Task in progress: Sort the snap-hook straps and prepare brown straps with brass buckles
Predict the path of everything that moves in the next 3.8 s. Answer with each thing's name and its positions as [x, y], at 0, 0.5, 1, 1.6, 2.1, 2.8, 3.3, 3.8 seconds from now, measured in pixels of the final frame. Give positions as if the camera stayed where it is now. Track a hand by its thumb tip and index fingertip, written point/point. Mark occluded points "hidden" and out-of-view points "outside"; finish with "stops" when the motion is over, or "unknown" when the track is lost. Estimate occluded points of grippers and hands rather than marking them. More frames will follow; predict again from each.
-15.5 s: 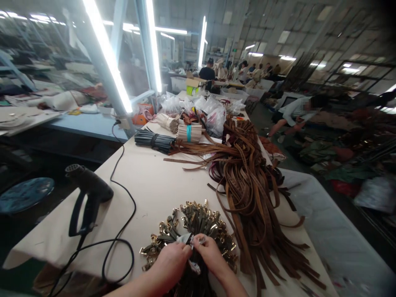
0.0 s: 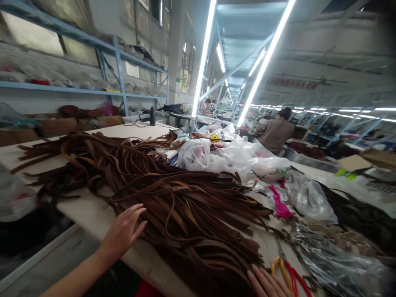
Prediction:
pile of long brown straps: [164, 210] [176, 188] [191, 168] [214, 183] [219, 189] [239, 192] stops
red and yellow handled scissors: [287, 272] [287, 272] [287, 272] [287, 272] [286, 266] [273, 256] [291, 223] [291, 209]
clear plastic bag of brass buckles: [340, 264] [340, 264] [340, 264] [340, 264] [340, 264] [340, 264] [340, 264] [329, 250]
left hand: [145, 219]/[145, 207] [149, 183]/[147, 180] [222, 209]/[222, 209] [223, 220]/[221, 222] [233, 221]/[229, 225] [233, 222]/[230, 222] unknown

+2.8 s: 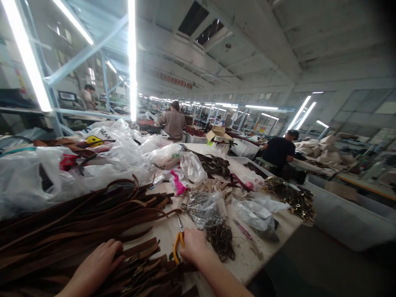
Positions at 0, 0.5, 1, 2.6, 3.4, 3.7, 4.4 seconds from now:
red and yellow handled scissors: [181, 240] [185, 202] [183, 190] stops
right hand: [185, 246]/[186, 236] [191, 200]/[192, 192] [217, 216]/[210, 213] [203, 221]/[200, 211] [225, 209]/[223, 205] [209, 197]/[212, 199] [210, 190]/[212, 193]

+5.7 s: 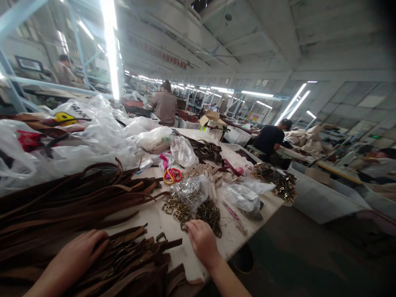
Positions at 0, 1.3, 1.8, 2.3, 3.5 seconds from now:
heap of dark metal rings: [210, 216] [218, 203] [217, 206] [210, 211] [201, 221]
right hand: [192, 230]/[187, 223] [221, 225]/[226, 212] [224, 226]/[227, 215] [221, 227]/[224, 217] [216, 230]/[224, 217]

